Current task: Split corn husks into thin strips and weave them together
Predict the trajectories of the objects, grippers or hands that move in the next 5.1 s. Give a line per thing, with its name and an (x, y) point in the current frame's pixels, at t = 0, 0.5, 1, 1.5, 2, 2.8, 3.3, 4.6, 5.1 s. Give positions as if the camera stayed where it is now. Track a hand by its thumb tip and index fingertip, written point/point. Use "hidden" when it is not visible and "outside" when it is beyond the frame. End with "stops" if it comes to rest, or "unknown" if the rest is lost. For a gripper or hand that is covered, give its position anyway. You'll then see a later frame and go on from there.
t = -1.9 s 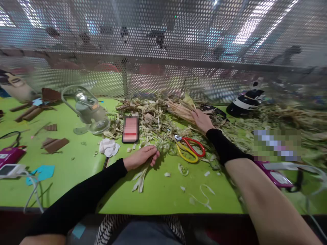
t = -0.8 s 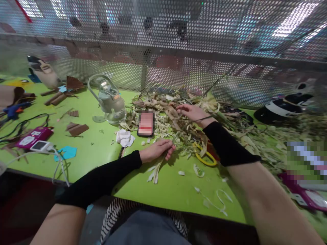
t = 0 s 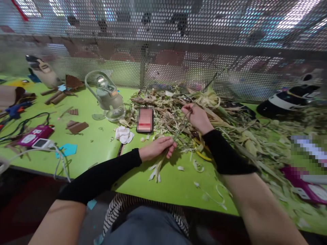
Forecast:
bundle of pale husk strips on a green stem: (167, 152) (166, 149) (166, 149) (163, 140) (167, 141) (163, 129) (153, 123) (171, 138) (155, 125)
bunch of dry tan corn husks: (197, 105) (211, 101) hidden hidden hidden hidden hidden hidden hidden
left hand: (178, 138)/(175, 146) (178, 138)/(173, 146) (178, 137)/(173, 145) (169, 130)/(168, 136) (170, 140)/(169, 145) (166, 120)/(164, 130) (152, 111)/(154, 117) (165, 139)/(168, 141) (161, 113)/(162, 123)
right hand: (181, 110)/(181, 111) (216, 109)/(221, 106) (231, 114)/(220, 115) (173, 134)/(176, 139) (173, 136)/(174, 140) (187, 131)/(187, 135) (186, 129)/(184, 128) (175, 136)/(172, 138) (182, 131)/(184, 138)

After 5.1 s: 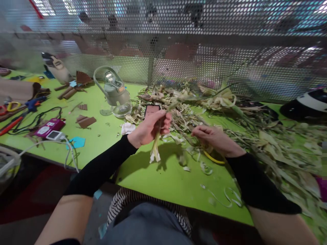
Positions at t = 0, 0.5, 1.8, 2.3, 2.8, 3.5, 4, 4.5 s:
bundle of pale husk strips on a green stem: (161, 122) (172, 133) (172, 132) (169, 132) (174, 133) (174, 134) (173, 132) (192, 117)
left hand: (168, 111)/(169, 121) (174, 124)/(181, 129) (178, 127)/(174, 133) (172, 122)/(173, 126) (176, 125)/(175, 134) (175, 126)/(177, 131) (174, 125)/(178, 130) (186, 110)/(189, 112)
right hand: (191, 131)/(192, 138) (173, 133)/(173, 134) (179, 134)/(181, 137) (179, 134)/(180, 136) (182, 132)/(182, 138) (169, 138)/(175, 144) (175, 135)/(177, 139) (186, 121)/(187, 125)

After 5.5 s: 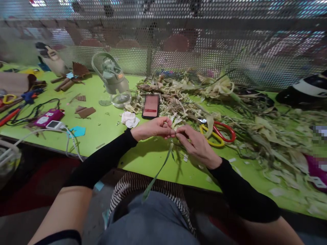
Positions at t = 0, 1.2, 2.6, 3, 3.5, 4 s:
bundle of pale husk strips on a green stem: (172, 136) (179, 136) (180, 138) (177, 135) (170, 137) (169, 136)
left hand: (179, 133)/(170, 127) (176, 131)/(180, 129) (179, 135)/(175, 133) (170, 127)/(169, 129) (166, 133)/(163, 137) (169, 132)/(166, 135)
right hand: (177, 134)/(175, 136) (178, 129)/(179, 132) (176, 129)/(177, 136) (181, 128)/(181, 130) (175, 136)/(176, 140) (172, 139)/(171, 143)

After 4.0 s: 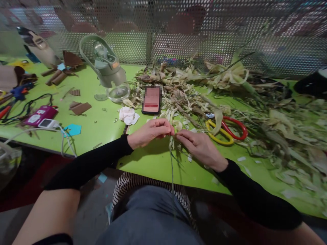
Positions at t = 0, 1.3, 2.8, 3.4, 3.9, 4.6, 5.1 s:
bundle of pale husk strips on a green stem: (172, 135) (173, 141) (173, 139) (167, 140) (168, 143) (172, 138) (172, 136)
left hand: (172, 131)/(169, 134) (180, 144)/(176, 142) (176, 137)/(166, 135) (170, 134)/(169, 131) (171, 135)/(175, 133) (172, 132)/(172, 129) (170, 132)/(168, 136)
right hand: (175, 137)/(173, 141) (178, 133)/(181, 139) (177, 136)/(178, 139) (171, 137)/(171, 140) (175, 137)/(171, 136) (176, 135)/(175, 138) (178, 134)/(176, 136)

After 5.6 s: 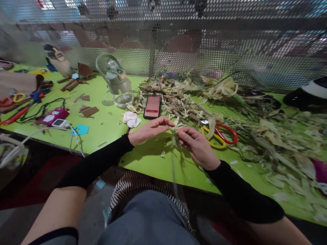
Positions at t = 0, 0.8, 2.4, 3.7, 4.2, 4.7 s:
bundle of pale husk strips on a green stem: (174, 132) (179, 102) (155, 31) (184, 73) (179, 66) (202, 103)
scissors with red and yellow handles: (217, 134) (215, 133) (232, 131) (231, 127) (242, 112) (229, 78)
left hand: (171, 129)/(173, 128) (189, 97)/(187, 95) (161, 24)/(168, 26) (180, 78)/(185, 75) (175, 68)/(180, 63) (201, 108)/(203, 103)
right hand: (177, 131)/(178, 134) (215, 125)/(216, 125) (227, 121)/(230, 131) (256, 141)/(221, 150) (226, 128)/(239, 117) (236, 89)/(239, 82)

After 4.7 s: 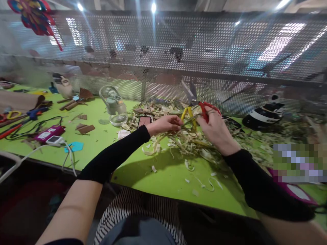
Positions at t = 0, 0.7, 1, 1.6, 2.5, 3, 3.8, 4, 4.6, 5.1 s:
bundle of pale husk strips on a green stem: (180, 124) (171, 113) (169, 106) (173, 105) (179, 118) (167, 117) (166, 147) (171, 144) (175, 141) (173, 135)
scissors with red and yellow handles: (194, 108) (211, 113) (198, 144) (202, 148) (201, 143) (197, 140) (191, 135) (193, 134) (196, 131) (194, 134)
left hand: (180, 127)/(180, 124) (175, 112)/(173, 108) (169, 109)/(169, 106) (170, 107)/(172, 105) (181, 119)/(179, 114) (169, 110)/(167, 109) (173, 142)/(171, 144) (171, 147)/(168, 147) (177, 143)/(177, 151) (177, 132)/(177, 139)
right hand: (201, 115)/(202, 111) (206, 118)/(204, 120) (210, 151)/(189, 154) (209, 154)/(197, 160) (202, 143)/(194, 153) unknown

